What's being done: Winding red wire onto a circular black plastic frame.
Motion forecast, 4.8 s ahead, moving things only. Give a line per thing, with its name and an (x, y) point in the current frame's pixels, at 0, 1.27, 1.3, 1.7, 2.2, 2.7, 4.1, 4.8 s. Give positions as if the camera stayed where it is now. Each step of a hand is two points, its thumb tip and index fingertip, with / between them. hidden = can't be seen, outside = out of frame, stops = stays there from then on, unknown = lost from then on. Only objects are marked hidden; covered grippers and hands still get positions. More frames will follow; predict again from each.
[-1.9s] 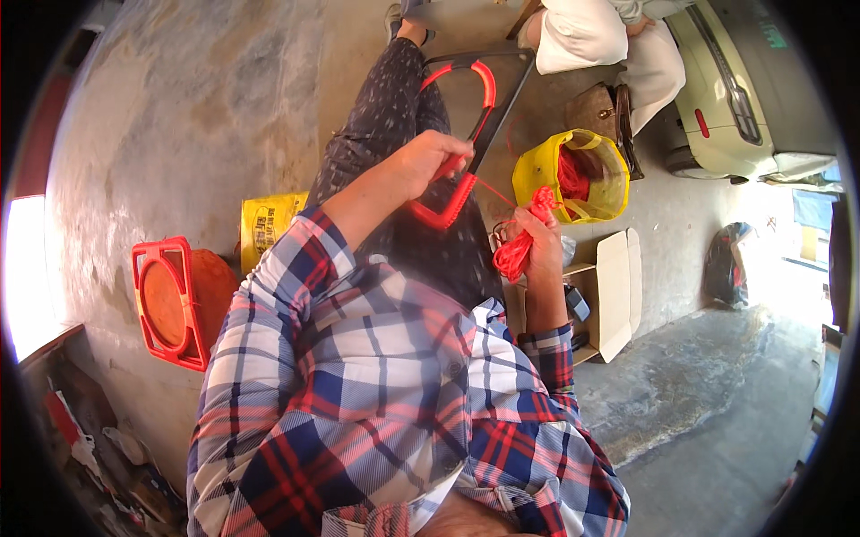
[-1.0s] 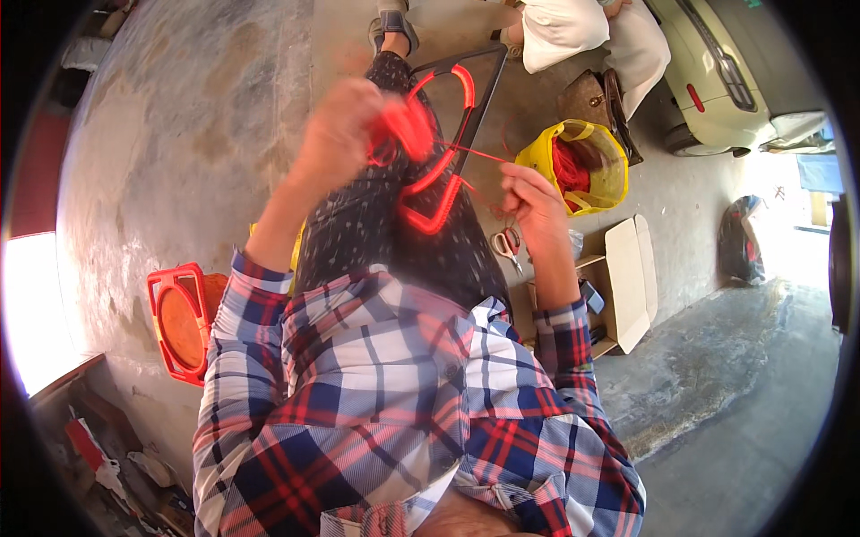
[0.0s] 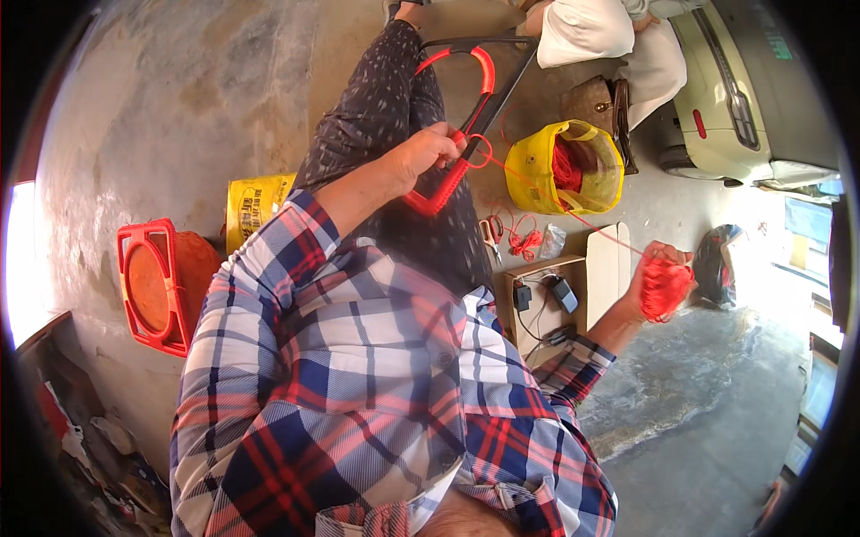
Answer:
black plastic frame partly wrapped in red: (464, 124) (459, 116) (462, 118) (474, 102) (458, 114) (459, 117) (460, 111) (467, 119)
bundle of red wire: (662, 283) (464, 171) (463, 173) (500, 160) (553, 219) (515, 225) (444, 163) (643, 287)
left hand: (459, 154)/(467, 148) (439, 135)/(435, 138) (440, 140)/(436, 140) (485, 122)/(483, 126) (454, 140)/(458, 125) (456, 147)/(463, 141) (442, 161)/(448, 144) (457, 154)/(466, 153)
right hand: (689, 280)/(687, 259) (473, 187)/(478, 163) (461, 184)/(467, 160) (492, 175)/(507, 139) (564, 192)/(558, 180) (513, 204)/(518, 202) (458, 176)/(459, 158) (651, 263)/(650, 248)

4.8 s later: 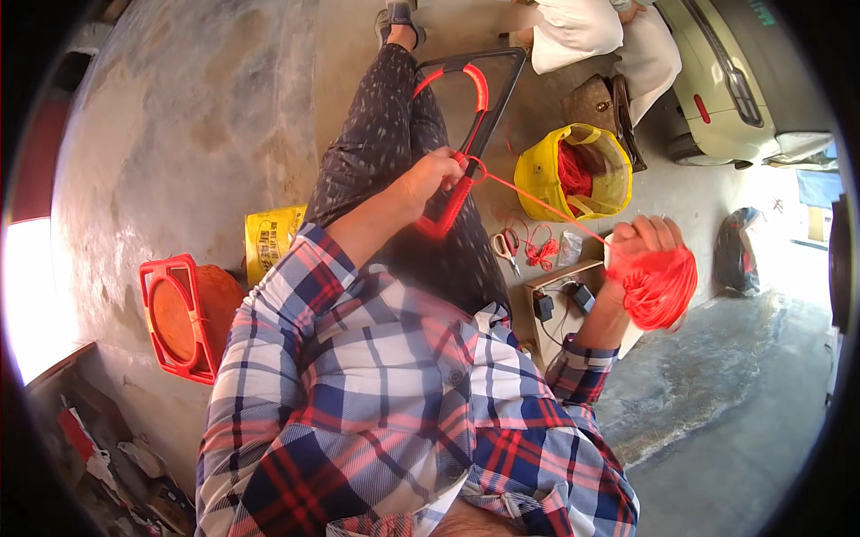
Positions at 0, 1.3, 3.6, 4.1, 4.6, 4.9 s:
bundle of red wire: (654, 282) (632, 253) (571, 235) (580, 240) (562, 225) (493, 219)
left hand: (455, 173)/(464, 171) (461, 148)/(455, 142) unknown
right hand: (659, 256)/(657, 240) (638, 244)/(642, 212) (589, 210)/(579, 219) (600, 213)/(589, 218) (571, 200)/(562, 202) (488, 195)/(484, 193)

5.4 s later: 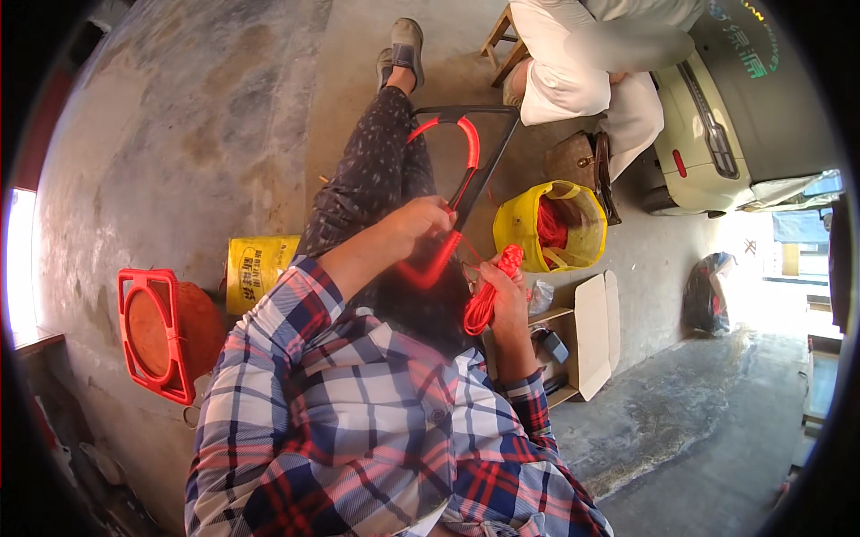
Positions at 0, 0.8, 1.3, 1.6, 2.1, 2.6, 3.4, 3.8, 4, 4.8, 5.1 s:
bundle of red wire: (489, 291) (368, 137) (430, 236) (493, 220) (570, 297) (588, 285) (513, 273) (526, 281) (474, 260) (562, 328) (476, 263)
left hand: (450, 223)/(454, 216) (351, 106)/(372, 103) (418, 237)/(420, 228) (432, 220)/(436, 198) (449, 224)/(457, 217) (454, 226)/(461, 218) (454, 228)/(463, 219) (450, 226)/(460, 216) (452, 225)/(461, 215) (465, 217)/(467, 199) (434, 198)/(421, 195)
right hand: (486, 263)/(489, 263) (498, 263)/(478, 241) (442, 253)/(440, 233) (504, 239)/(512, 218) (625, 301)/(608, 272) (639, 287)/(619, 263) (521, 255)/(520, 245) (523, 262)/(523, 250) (470, 243)/(467, 223) (583, 334)/(578, 310) (479, 275)/(481, 248)

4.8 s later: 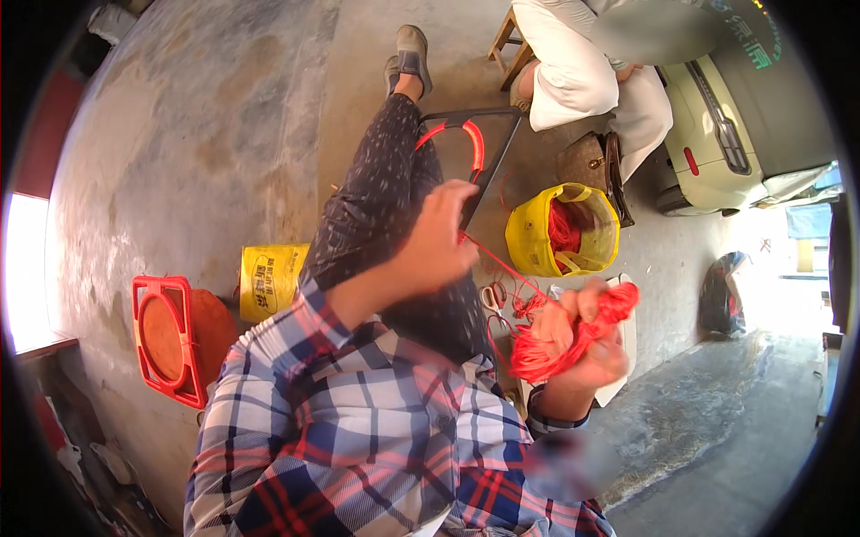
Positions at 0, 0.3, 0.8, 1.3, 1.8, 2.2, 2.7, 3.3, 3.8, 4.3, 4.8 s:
black plastic frame partly wrapped in red: (457, 175) (457, 175) (462, 179) (471, 193) (461, 186) (462, 193) (453, 190) (464, 186) (464, 186) (447, 184) (446, 196)
bundle of red wire: (570, 334) (485, 267) (433, 207) (587, 298) (583, 295) (476, 256) (586, 324) (518, 288) (470, 214) (444, 229) (572, 249)
left hand: (472, 221)/(474, 202) (441, 202)/(429, 200) (455, 201)/(441, 198) (475, 218)/(471, 221) (468, 212)/(466, 213) (472, 210)/(467, 213) (458, 203)/(461, 202) (501, 288)/(503, 251) (475, 220)/(481, 179) (431, 235)/(437, 221) (443, 223)/(459, 208)
right hand: (592, 340)/(587, 316) (488, 280)/(490, 253) (456, 249)/(475, 219) (608, 293)/(604, 283) (608, 282)/(600, 288) (476, 245)/(470, 235) (602, 317)/(601, 319) (543, 277)/(520, 265) (494, 257)/(465, 253) (440, 248)/(445, 226) (600, 269)/(585, 241)

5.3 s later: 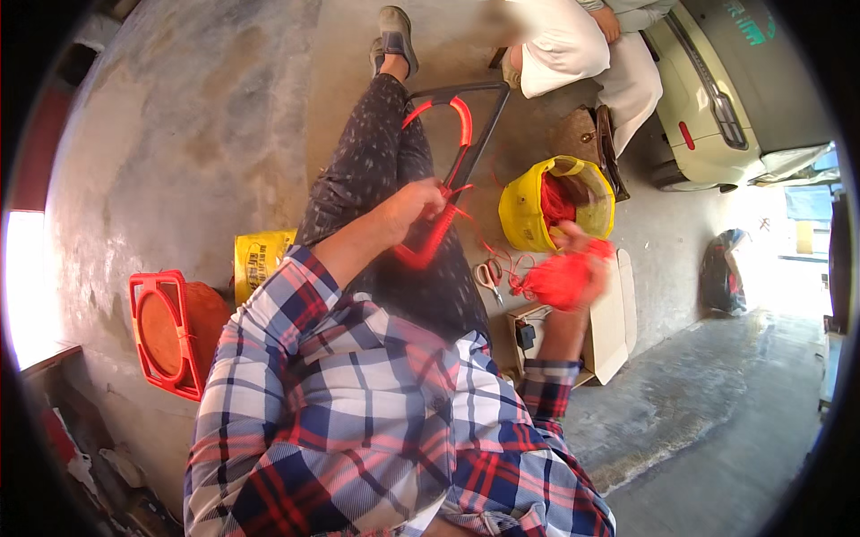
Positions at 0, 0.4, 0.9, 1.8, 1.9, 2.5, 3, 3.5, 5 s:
bundle of red wire: (566, 275) (505, 247) (540, 293) (464, 205) (499, 211) (563, 261) (555, 257) (532, 271) (635, 282)
left hand: (441, 204)/(456, 199) (442, 201)/(455, 196) (451, 195)/(450, 193) (447, 151)/(449, 163) (459, 154)/(462, 172) (439, 182)/(436, 168) (443, 190)/(451, 190) (468, 209)/(464, 188) (443, 197)/(452, 193)
right hand: (591, 261)/(583, 238) (509, 239)/(504, 219) (556, 293)/(554, 261) (464, 216)/(476, 186) (510, 219)/(518, 195) (579, 234)/(575, 238) (554, 235)/(553, 245) (552, 243)/(530, 229) (659, 272)/(648, 259)

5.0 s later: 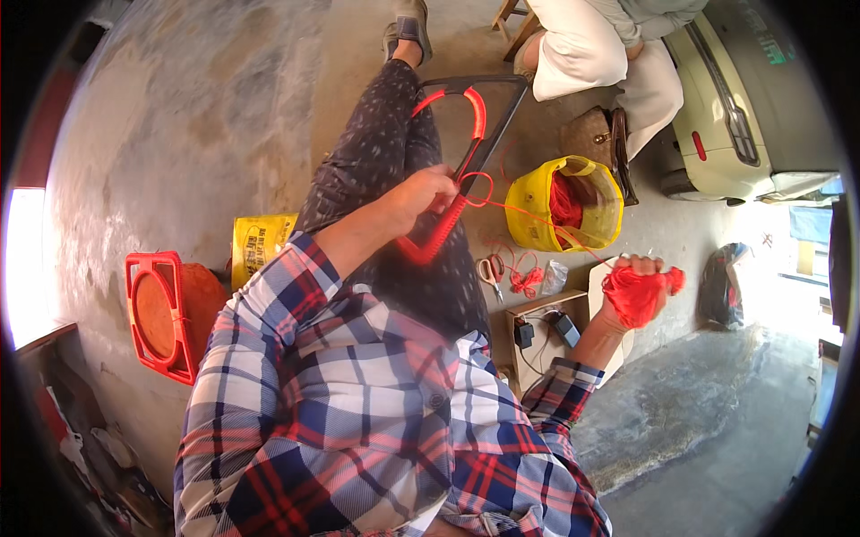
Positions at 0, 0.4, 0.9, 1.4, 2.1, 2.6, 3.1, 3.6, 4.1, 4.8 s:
black plastic frame partly wrapped in red: (456, 161) (456, 161) (456, 141) (456, 163) stops
bundle of red wire: (640, 291) (518, 234) (588, 292) (456, 219) (575, 237) (483, 234) (530, 276) (515, 265) (435, 212) (621, 243)
left hand: (451, 191)/(461, 188) (458, 192)/(466, 189) (480, 190)/(483, 169) (436, 192)/(425, 191) (455, 164)/(454, 160) (453, 190)/(464, 180) (456, 186)/(458, 183) (506, 266)/(524, 225) (411, 201)/(428, 195) (455, 187)/(468, 184)
right hand: (664, 284)/(654, 270) (496, 232)/(492, 224) (600, 300)/(581, 273) (455, 224)/(458, 214) (596, 233)/(593, 207) (486, 217)/(483, 208) (525, 250)/(526, 256) (519, 252)/(486, 234) (452, 218)/(454, 197) (614, 235)/(627, 211)

